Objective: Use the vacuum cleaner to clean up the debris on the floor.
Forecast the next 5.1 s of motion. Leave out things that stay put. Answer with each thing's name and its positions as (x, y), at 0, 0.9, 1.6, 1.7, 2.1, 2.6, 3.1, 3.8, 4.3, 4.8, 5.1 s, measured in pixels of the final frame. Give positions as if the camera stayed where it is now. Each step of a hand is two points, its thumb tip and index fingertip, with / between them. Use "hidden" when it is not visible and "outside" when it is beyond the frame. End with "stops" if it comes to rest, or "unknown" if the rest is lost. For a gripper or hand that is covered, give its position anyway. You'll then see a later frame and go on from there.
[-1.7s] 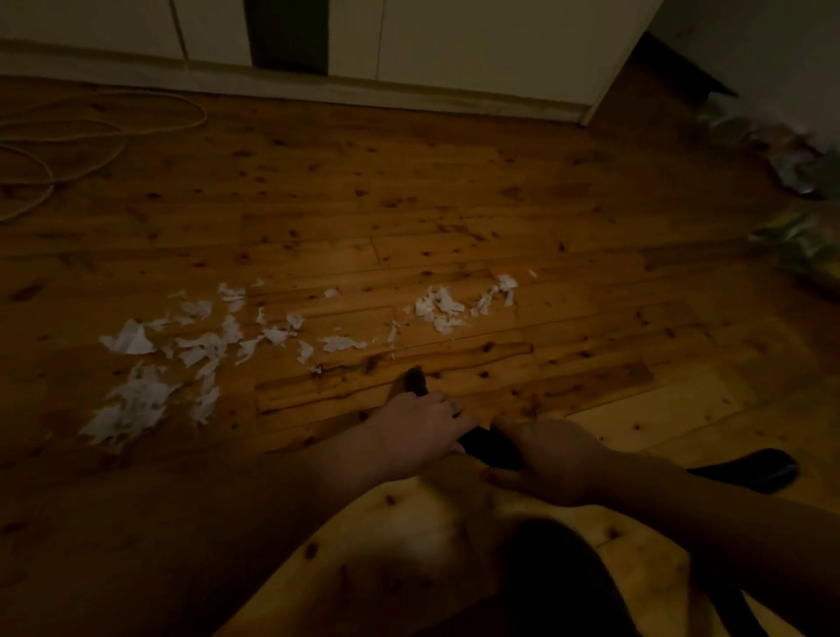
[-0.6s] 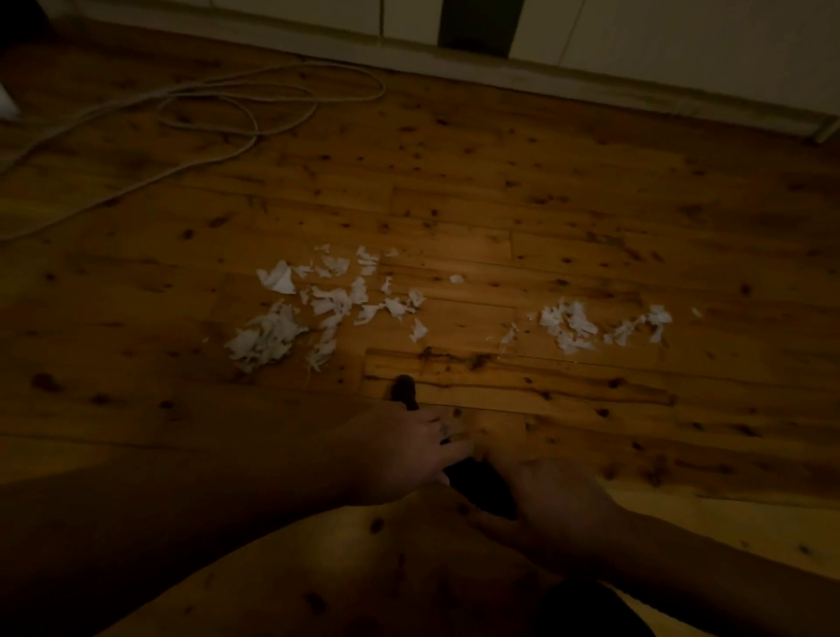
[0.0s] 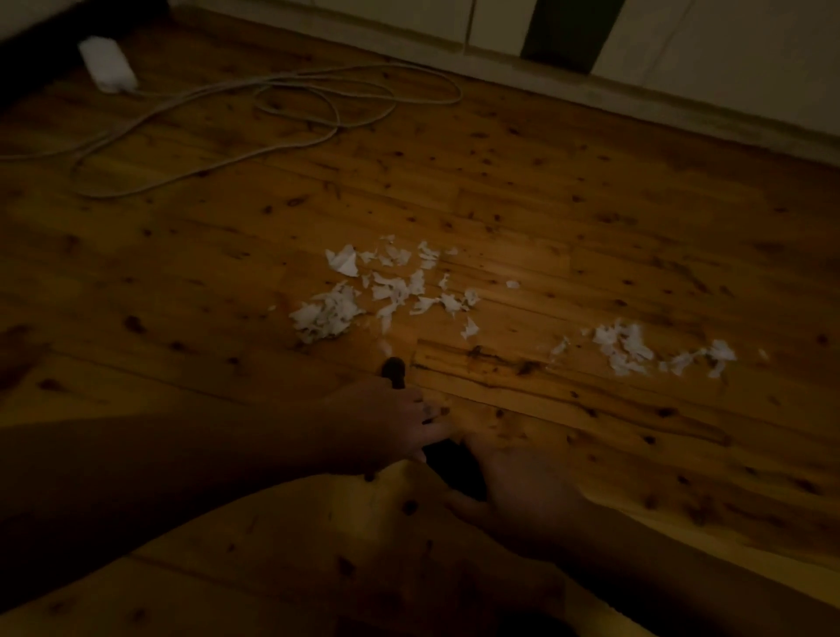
black vacuum cleaner hose with nozzle: (450, 462) (394, 460) (362, 448) (362, 447) (368, 435) (325, 409) (330, 390) (356, 391) (381, 408) (413, 400) (426, 397)
left hand: (423, 453)/(452, 421) (347, 458)/(401, 418) (329, 441)/(364, 411) (329, 441)/(364, 410) (315, 454)/(362, 405) (267, 428)/(327, 370) (307, 408)/(334, 355) (305, 428)/(345, 374) (363, 401)/(401, 365) (397, 406)/(433, 359) (401, 389)/(440, 359)
right hand: (433, 484)/(439, 424) (385, 488)/(397, 438) (352, 471)/(363, 419) (353, 471)/(364, 421) (355, 458)/(367, 408) (309, 429)/(318, 375) (304, 404)/(324, 365) (334, 397)/(356, 366) (363, 420)/(382, 383) (394, 406)/(414, 370) (412, 403)/(428, 366)

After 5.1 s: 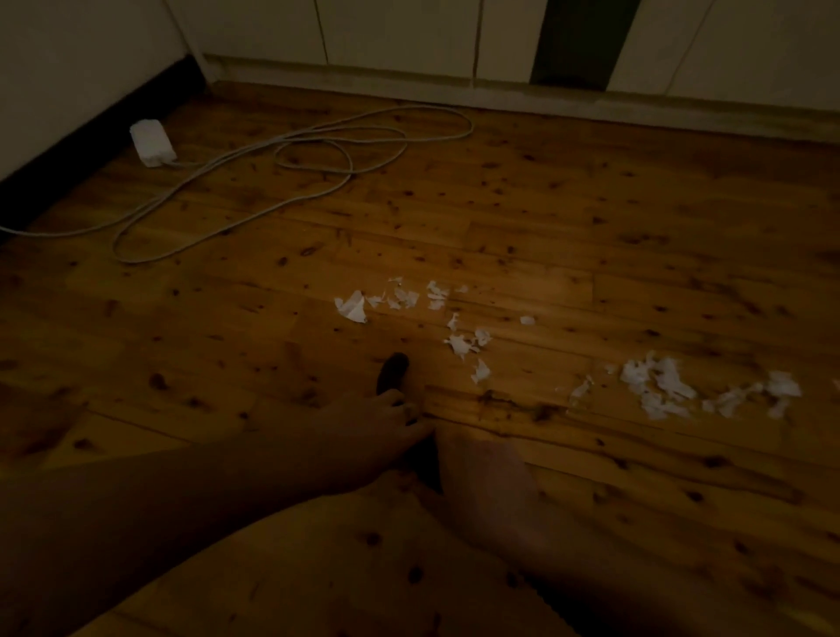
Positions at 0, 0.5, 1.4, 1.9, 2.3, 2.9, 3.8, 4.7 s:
black vacuum cleaner hose with nozzle: (424, 458) (453, 465) (512, 471) (549, 432) (565, 463) (606, 512) (638, 484) (669, 533)
left hand: (400, 449)/(441, 415) (421, 443)/(464, 420) (478, 446)/(517, 430) (523, 405)/(565, 393) (525, 436)/(581, 420) (562, 477)/(621, 466) (610, 464)/(653, 452) (651, 522)/(677, 500)
right hand: (405, 469)/(426, 424) (432, 472)/(452, 436) (495, 478)/(512, 442) (531, 438)/(551, 407) (544, 466)/(566, 432) (588, 515)/(610, 484) (637, 497)/(647, 459) (649, 531)/(669, 496)

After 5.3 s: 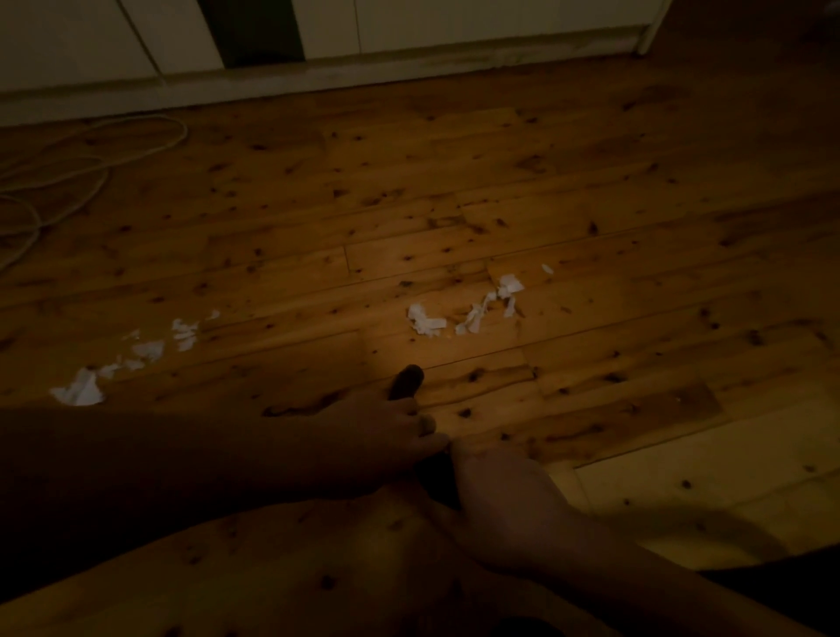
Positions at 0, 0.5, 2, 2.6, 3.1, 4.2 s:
black vacuum cleaner hose with nozzle: (437, 475) (439, 447) (485, 414) (503, 406) (525, 380) (609, 391)
left hand: (405, 461)/(451, 433) (402, 439)/(443, 409) (452, 393)/(498, 378) (454, 406)/(503, 376) (490, 373)/(511, 360) (568, 406)/(599, 372)
right hand: (410, 485)/(434, 444) (414, 454)/(433, 410) (464, 417)/(484, 387) (484, 405)/(502, 379) (510, 381)/(525, 360) (600, 387)/(618, 370)

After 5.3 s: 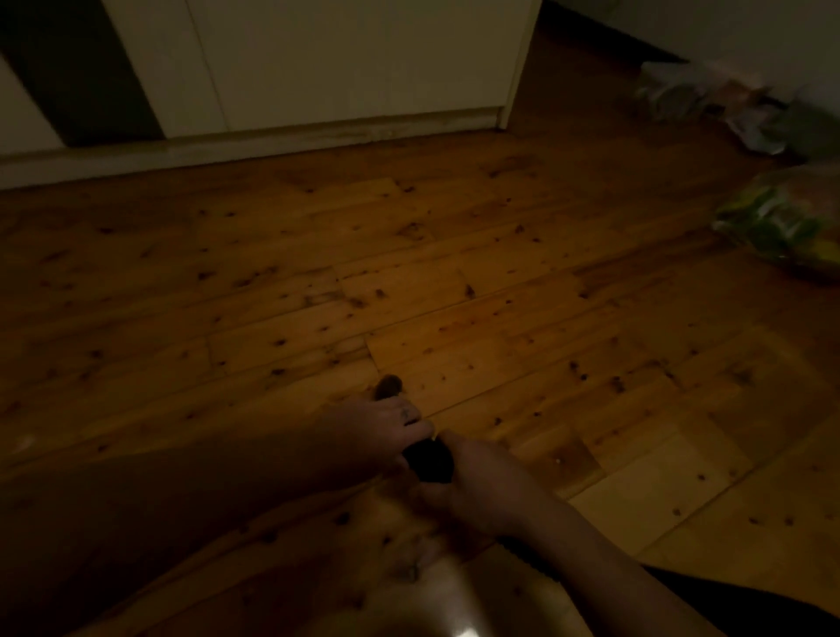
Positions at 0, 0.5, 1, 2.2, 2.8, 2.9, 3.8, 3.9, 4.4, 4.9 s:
black vacuum cleaner hose with nozzle: (427, 457) (280, 503) (147, 575) outside outside outside outside outside outside outside
left hand: (410, 461)/(429, 426) (249, 498)/(285, 463) (101, 612)/(136, 549) outside outside outside outside outside outside outside
right hand: (409, 482)/(423, 448) (246, 541)/(261, 476) (101, 618)/(136, 543) outside outside outside outside outside outside outside

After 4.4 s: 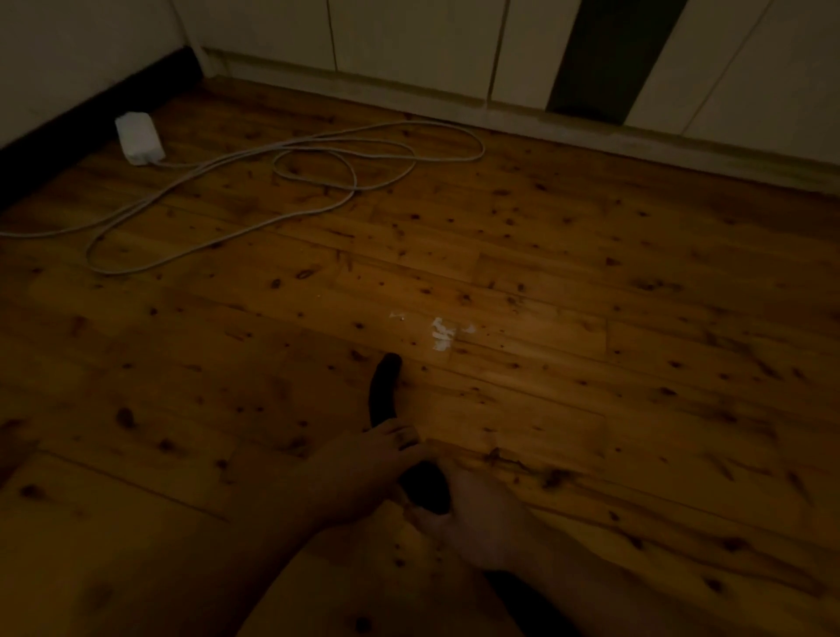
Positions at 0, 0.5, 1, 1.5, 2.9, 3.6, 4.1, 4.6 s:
black vacuum cleaner hose with nozzle: (423, 482) (419, 457) (417, 435) (407, 433) (455, 441) (384, 407) (334, 385) (367, 357)
left hand: (400, 471)/(442, 441) (395, 448)/(439, 415) (393, 426)/(433, 395) (376, 423)/(422, 392) (447, 433)/(476, 409) (372, 403)/(397, 376) (312, 385)/(351, 353) (348, 354)/(369, 331)
right hand: (398, 503)/(412, 457) (397, 474)/(409, 448) (394, 450)/(403, 441) (383, 449)/(390, 429) (431, 453)/(447, 443) (360, 425)/(377, 416) (309, 400)/(322, 394) (352, 383)/(373, 375)

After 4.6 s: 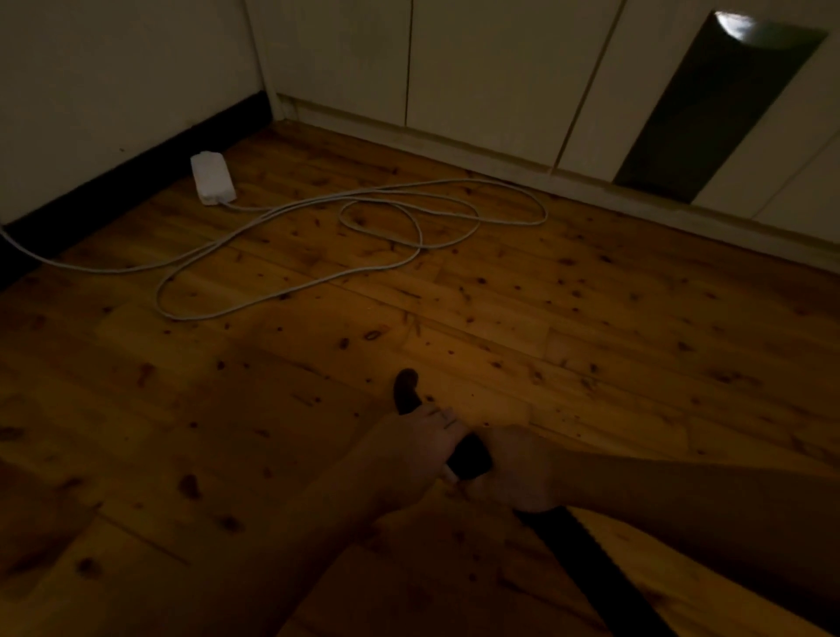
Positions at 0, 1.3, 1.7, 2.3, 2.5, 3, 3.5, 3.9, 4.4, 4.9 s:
black vacuum cleaner hose with nozzle: (466, 454) (428, 391) (526, 387) (801, 470) outside outside outside outside outside outside
left hand: (448, 451)/(467, 424) (421, 403)/(436, 353) (506, 399)/(534, 354) (758, 458)/(805, 402) outside outside outside outside outside outside
right hand: (452, 486)/(468, 472) (419, 410)/(427, 381) (518, 411)/(528, 393) (778, 487)/(795, 451) outside outside outside outside outside outside

